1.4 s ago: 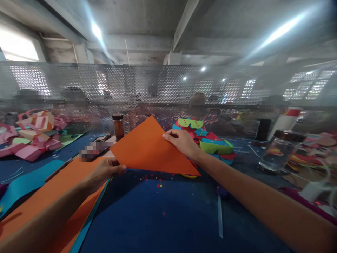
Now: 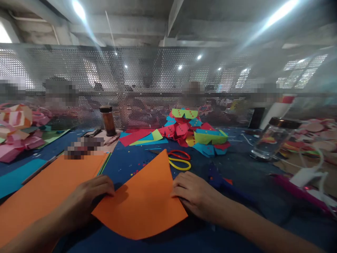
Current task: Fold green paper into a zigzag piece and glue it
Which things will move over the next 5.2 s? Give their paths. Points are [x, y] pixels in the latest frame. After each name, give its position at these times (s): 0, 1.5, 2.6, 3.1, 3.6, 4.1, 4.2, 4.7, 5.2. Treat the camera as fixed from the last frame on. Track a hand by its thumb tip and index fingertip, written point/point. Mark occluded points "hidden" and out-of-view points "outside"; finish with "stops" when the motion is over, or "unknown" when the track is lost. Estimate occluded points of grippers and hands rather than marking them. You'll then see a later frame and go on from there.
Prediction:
orange paper sheet: [145, 201] [146, 182] [146, 183] stops
left hand: [111, 203]/[113, 200] [116, 188]/[103, 194] [118, 190]/[122, 191] [118, 190]/[121, 190] [118, 190]/[120, 191] [118, 192]/[120, 189] [118, 191]/[122, 187] [117, 192]/[123, 191] [119, 193]/[127, 189]
right hand: [177, 196]/[172, 198] [171, 193]/[176, 197] [171, 193]/[181, 194] stops

